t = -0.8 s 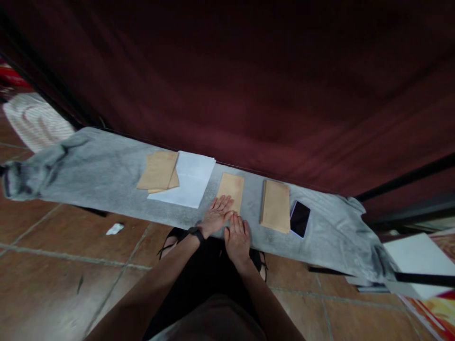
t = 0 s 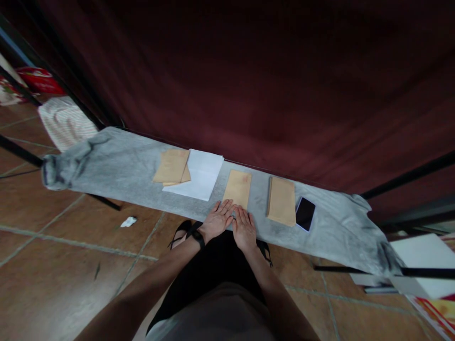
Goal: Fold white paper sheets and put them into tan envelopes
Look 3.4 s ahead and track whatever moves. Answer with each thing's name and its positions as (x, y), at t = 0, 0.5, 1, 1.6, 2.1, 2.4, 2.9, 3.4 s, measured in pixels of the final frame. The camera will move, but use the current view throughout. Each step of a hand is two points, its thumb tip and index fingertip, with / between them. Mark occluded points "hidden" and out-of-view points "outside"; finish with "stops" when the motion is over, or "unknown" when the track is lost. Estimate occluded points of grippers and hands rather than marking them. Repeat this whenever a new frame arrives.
left hand: (232, 218)/(236, 207) (233, 220)/(238, 209) (232, 219)/(235, 208) (231, 218)/(230, 205) (241, 204)/(242, 194) (245, 196)/(244, 186) (235, 192)/(232, 183) unknown

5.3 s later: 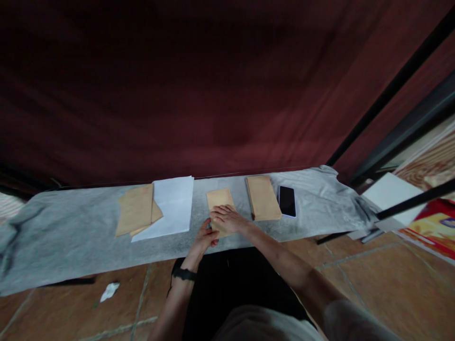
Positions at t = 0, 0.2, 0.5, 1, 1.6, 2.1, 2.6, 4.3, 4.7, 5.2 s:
tan envelope: (222, 210) (222, 211) (224, 214) (222, 210) (242, 204) (265, 198) stops
white paper sheet: (170, 207) (170, 207) (170, 207) (170, 207) (170, 207) (170, 207) (170, 207) (215, 227) (219, 219) (218, 216)
right hand: (215, 219)/(210, 214) (213, 213)/(209, 206) (217, 200)/(216, 191) (225, 231)/(222, 219) (248, 230)/(246, 233) (268, 210)/(268, 216) (264, 217)/(259, 223) (240, 232)/(239, 224) (244, 227)/(241, 221) (225, 232)/(223, 221)

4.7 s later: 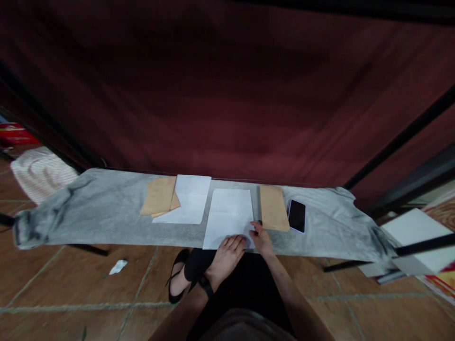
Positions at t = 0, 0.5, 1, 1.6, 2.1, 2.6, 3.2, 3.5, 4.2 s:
white paper sheet: (230, 218) (228, 215) (230, 214) (230, 216) (229, 214) (229, 216) (227, 234) (231, 222) (230, 220)
left hand: (241, 251)/(246, 241) (233, 240)/(234, 226) (234, 223)/(233, 210) (226, 195)/(221, 188) (229, 246)/(230, 228) (214, 243)/(225, 235) (202, 248)/(206, 235) (203, 233)/(202, 230) unknown
right hand: (251, 231)/(249, 225) (234, 231)/(232, 221) (241, 232)/(244, 219) (241, 231)/(244, 218) (242, 232)/(244, 218) (244, 250)/(240, 235) (257, 254)/(246, 249) (272, 227)/(263, 222) (258, 235)/(247, 224)

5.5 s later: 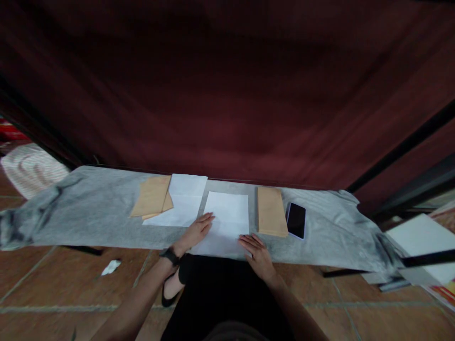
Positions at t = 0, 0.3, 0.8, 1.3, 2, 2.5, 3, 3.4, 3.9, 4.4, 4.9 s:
left hand: (211, 225)/(215, 218) (196, 246)/(201, 236) (199, 233)/(198, 237) (202, 218)/(198, 225) (204, 216)/(201, 216) (204, 216)/(201, 215) (230, 216)/(228, 208) (219, 215)/(214, 205) (218, 216)/(215, 205) (230, 214)/(229, 204) (217, 212)/(211, 203)
right hand: (246, 254)/(236, 242) (245, 248)/(238, 244) (246, 236)/(245, 239) (245, 223)/(244, 226) (245, 223)/(247, 216) (221, 220)/(225, 210) (225, 222)/(226, 210) (237, 217)/(241, 207) (223, 214)/(226, 205) (234, 215)/(237, 205) (233, 214)/(237, 205)

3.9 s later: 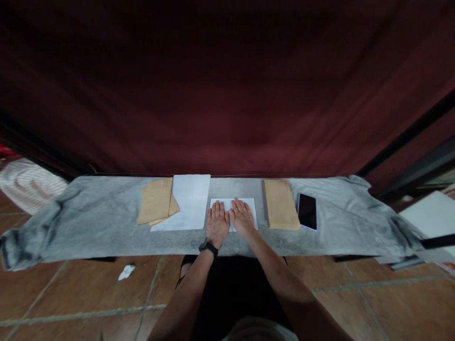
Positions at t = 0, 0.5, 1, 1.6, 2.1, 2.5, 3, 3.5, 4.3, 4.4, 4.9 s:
left hand: (226, 214)/(222, 203) (238, 211)/(236, 201) (225, 211)/(218, 202) (228, 230)/(227, 217) (222, 235)/(216, 222) (224, 242)/(218, 227) (231, 247)/(229, 231) (223, 245)/(217, 231) (246, 255)/(244, 237) (246, 256)/(245, 237) (244, 252)/(243, 235)
right hand: (231, 212)/(233, 202) (242, 212)/(244, 201) (241, 211)/(244, 201) (235, 217)/(236, 206) (243, 234)/(247, 220) (248, 241)/(253, 225) (237, 245)/(237, 231) (252, 246)/(254, 230) (248, 229)/(245, 219) (243, 219)/(241, 209) (239, 206)/(240, 199)

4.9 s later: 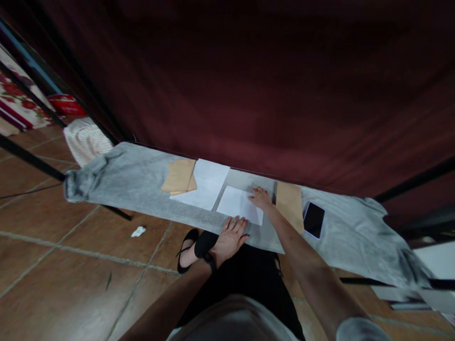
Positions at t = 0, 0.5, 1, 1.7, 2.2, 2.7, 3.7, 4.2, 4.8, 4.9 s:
white paper sheet: (241, 206) (248, 197) (245, 209) stops
left hand: (247, 237)/(249, 223) (233, 223)/(234, 210) (231, 221)/(231, 210) (232, 222)/(233, 214) (231, 222)/(233, 214) (254, 212)/(252, 203) (230, 233)/(239, 221) (232, 229)/(236, 228) (226, 225)/(232, 224) (227, 225)/(232, 223)
right hand: (250, 198)/(251, 192) (260, 196)/(259, 199) (258, 216)/(259, 208) (249, 203)/(250, 192) (244, 216)/(245, 206) (246, 223)/(247, 210) (246, 223)/(247, 212) (246, 239)/(245, 223) (258, 234)/(252, 228) (259, 233)/(252, 227)

